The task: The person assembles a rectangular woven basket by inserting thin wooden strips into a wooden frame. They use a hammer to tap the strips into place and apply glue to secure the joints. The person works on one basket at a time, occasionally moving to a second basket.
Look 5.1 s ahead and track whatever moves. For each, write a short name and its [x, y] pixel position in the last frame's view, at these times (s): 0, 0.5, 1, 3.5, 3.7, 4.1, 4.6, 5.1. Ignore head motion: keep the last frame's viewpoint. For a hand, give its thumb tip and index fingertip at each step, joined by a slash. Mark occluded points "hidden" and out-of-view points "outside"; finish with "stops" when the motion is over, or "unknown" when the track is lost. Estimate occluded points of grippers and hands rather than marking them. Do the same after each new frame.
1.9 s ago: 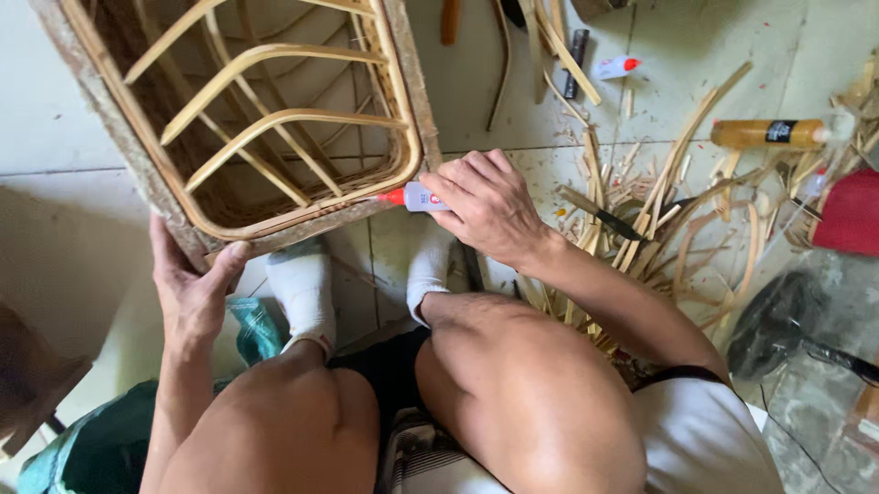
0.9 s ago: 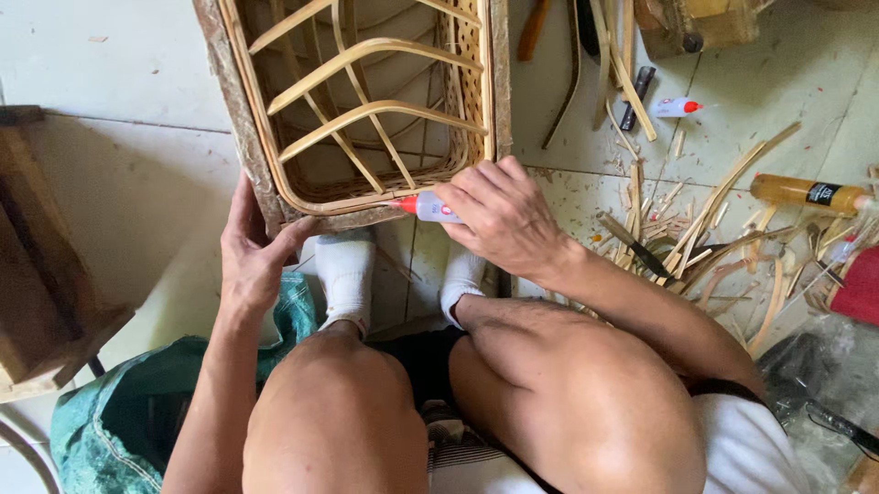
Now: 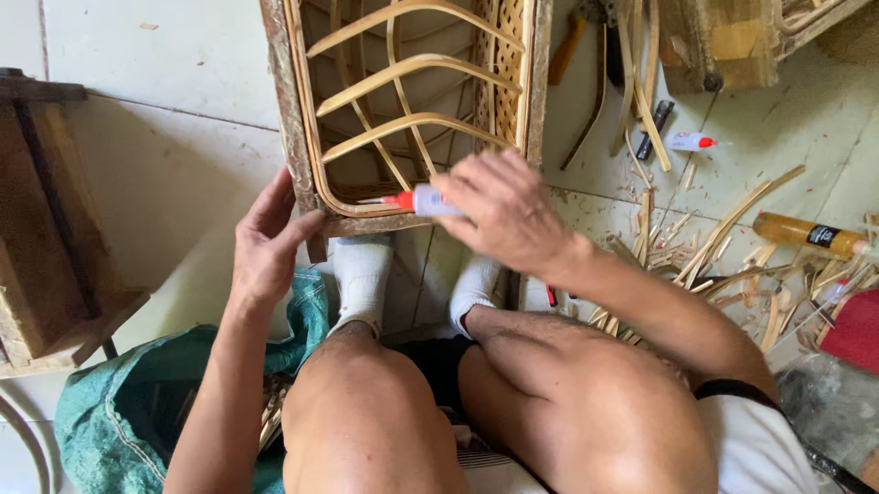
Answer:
small glue bottle with red cap: [429, 200] [343, 134] [326, 132] hidden hidden outside outside outside
woven basket in glue-stained wooden frame: [409, 82] [420, 70] [422, 75] [390, 82] [384, 89] [379, 89] [375, 90] [356, 96]
left hand: [321, 218]/[293, 162] [327, 208]/[307, 169] [329, 213]/[307, 175] [304, 242]/[287, 204] [300, 242]/[283, 205] [298, 243]/[280, 205] [295, 244]/[278, 209] [282, 247]/[266, 212]
right hand: [432, 207]/[436, 182] [351, 113]/[331, 96] [323, 88]/[315, 82] unknown

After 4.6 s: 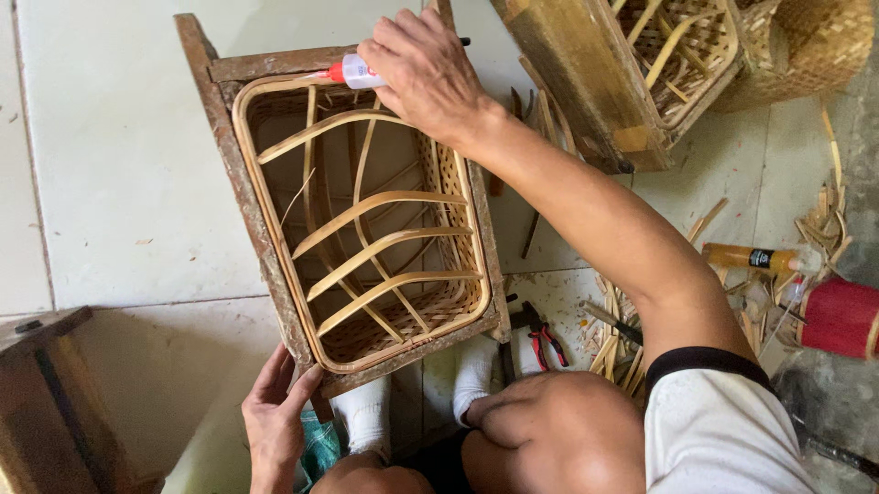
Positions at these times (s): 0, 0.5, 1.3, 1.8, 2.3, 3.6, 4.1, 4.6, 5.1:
small glue bottle with red cap: [358, 71] [394, 73] [456, 82] [461, 103] [450, 151] [471, 256] [462, 209] [480, 267] [472, 286]
woven basket in glue-stained wooden frame: [361, 217] [344, 223] [313, 215] [308, 214] [304, 213] [313, 196] stops
left hand: [314, 373]/[289, 340] [301, 377]/[278, 345] [275, 388]/[257, 353] [270, 389]/[250, 355] [266, 389]/[248, 354] [273, 377]/[255, 342] [281, 379]/[265, 350] [277, 377]/[264, 354] [275, 374]/[263, 350]
right hand: [377, 80]/[368, 49] [413, 85]/[406, 51] [465, 98]/[469, 66] [455, 124]/[465, 103] [455, 149]/[449, 165] [474, 260]/[468, 269] [465, 213]/[461, 222] [479, 270]/[471, 267] [474, 294]/[474, 301]

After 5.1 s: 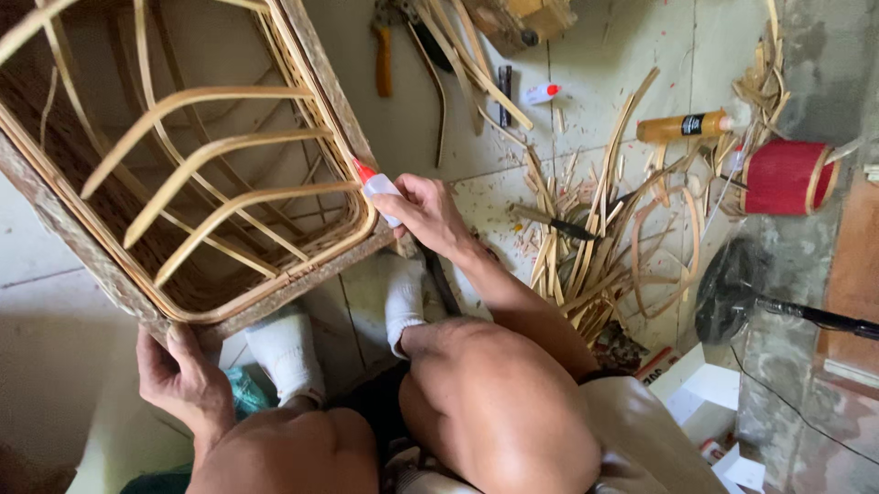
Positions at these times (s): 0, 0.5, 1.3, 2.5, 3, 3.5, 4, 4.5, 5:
small glue bottle with red cap: [380, 193] [397, 236] [397, 225] [365, 239] [350, 246] [328, 255] [311, 261] [196, 213] [171, 227]
woven basket in glue-stained wooden frame: [165, 123] [167, 127] [193, 143] [217, 138] [225, 136] [232, 130] [238, 129] [243, 116] [246, 117]
left hand: [172, 327]/[157, 306] [170, 325]/[149, 304] [210, 317]/[160, 298] [233, 302]/[170, 280] [243, 297]/[171, 274] [242, 297]/[174, 272] [247, 297]/[176, 271] [237, 289]/[177, 267] [239, 284]/[182, 266]
right hand: [381, 200]/[388, 210] [394, 246]/[399, 250] [417, 232]/[401, 207] [387, 245]/[365, 218] [369, 252]/[349, 225] [348, 262]/[333, 235] [334, 267]/[316, 243] [203, 192]/[170, 186] [137, 196]/[145, 187]

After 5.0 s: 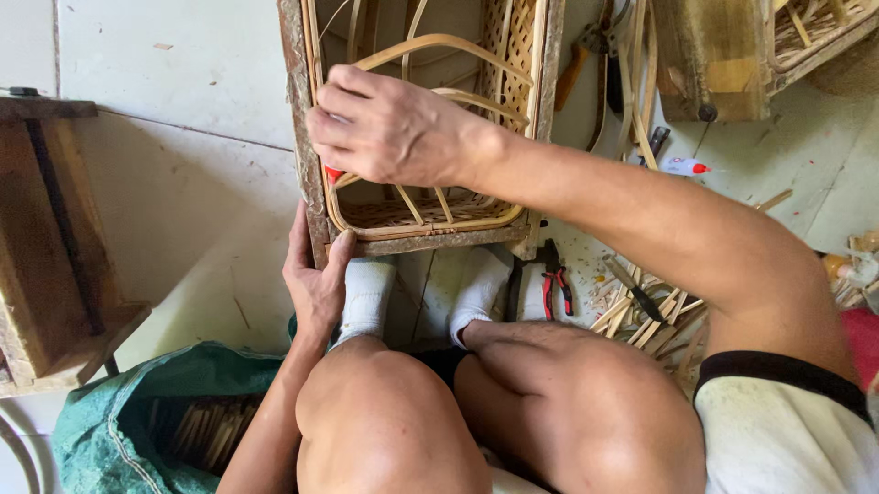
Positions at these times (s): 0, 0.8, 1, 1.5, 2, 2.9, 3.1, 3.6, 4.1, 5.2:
small glue bottle with red cap: [335, 165] outside outside outside outside outside outside outside outside [542, 36]
woven basket in glue-stained wooden frame: [423, 93] [425, 77] [421, 69] [421, 81] [422, 89] [410, 98] [407, 102] [392, 108] [370, 101] [364, 91]
left hand: [347, 234]/[306, 196] [352, 240]/[312, 200] [352, 244]/[311, 205] [354, 252]/[312, 210] [354, 260]/[312, 218] [347, 268]/[308, 227] [344, 272]/[305, 231] [333, 274]/[293, 233] [307, 269]/[272, 235] [295, 264]/[264, 232]
right hand: [323, 128]/[334, 123] outside outside outside outside outside outside outside [520, 29]/[540, 2] [517, 58]/[526, 53]

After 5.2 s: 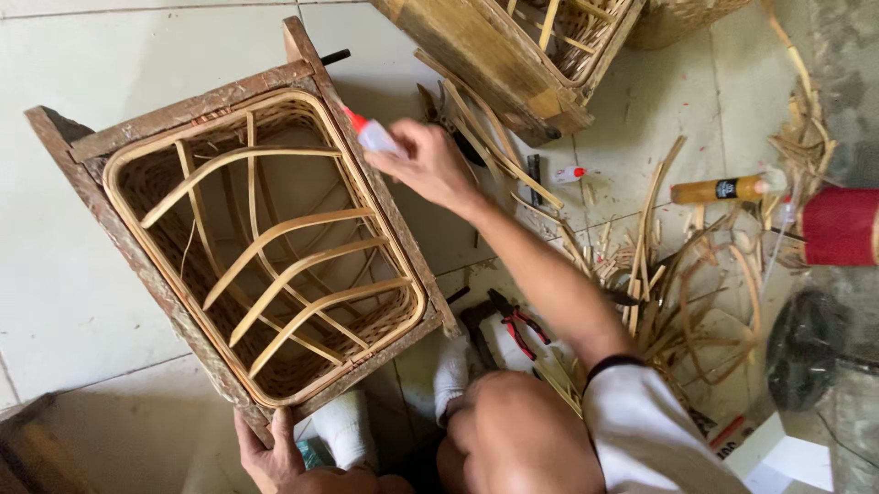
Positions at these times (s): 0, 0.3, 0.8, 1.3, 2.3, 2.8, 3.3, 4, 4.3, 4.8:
small glue bottle with red cap: [378, 139] [383, 175] [408, 212] [412, 241] [527, 258] [515, 251] [523, 253] stops
woven basket in glue-stained wooden frame: [265, 244] [269, 244] [262, 237] [260, 236] [276, 225] [272, 226] [272, 226] [316, 204] [303, 222] [291, 231]
basket in dark wooden frame: [30, 453] [30, 453] [30, 453] [30, 453] [30, 453] [30, 453] [30, 453] outside outside outside
left hand: [281, 408]/[244, 393] [287, 406]/[247, 391] [288, 402]/[249, 385] [278, 391]/[241, 372] [303, 356]/[285, 336] [278, 402]/[230, 391] outside outside unknown
right hand: [375, 157]/[382, 147] [386, 173]/[387, 184] [410, 212]/[407, 216] [414, 237]/[416, 247] [510, 254]/[522, 246] [500, 244]/[514, 234] [461, 321]/[483, 281] [471, 288]/[484, 253] [471, 299]/[479, 268] [459, 301]/[473, 264]

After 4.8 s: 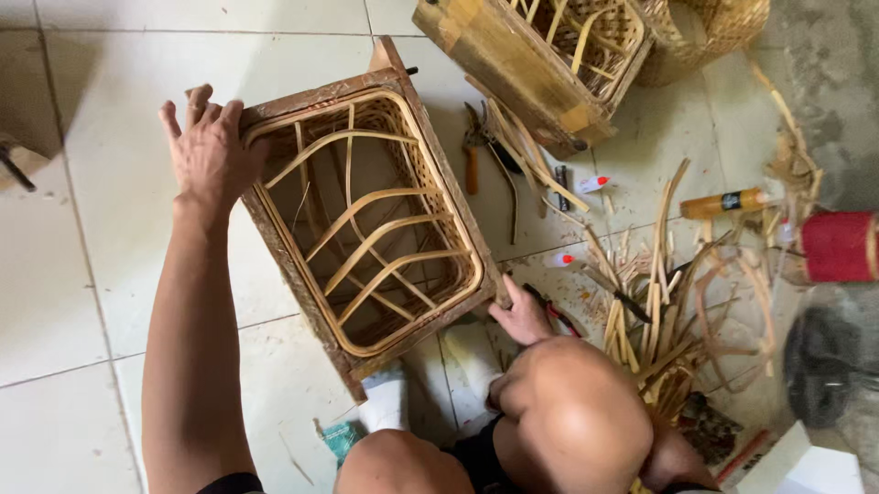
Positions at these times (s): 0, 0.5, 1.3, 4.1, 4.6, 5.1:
woven basket in glue-stained wooden frame: [364, 224] [299, 218] outside hidden hidden outside
orange-handled pruning shears: [478, 143] [478, 143] [478, 143] [622, 277] [607, 320] hidden
bunch of thin bamboo strips: [526, 148] [526, 148] [526, 148] [613, 257] [631, 284] hidden
left hand: [277, 131]/[246, 98] [176, 262]/[135, 298] outside unknown
right hand: [492, 306]/[503, 273] [459, 233]/[468, 205] [226, 365]/[191, 322] [601, 298]/[633, 283] [592, 301]/[631, 270] unknown

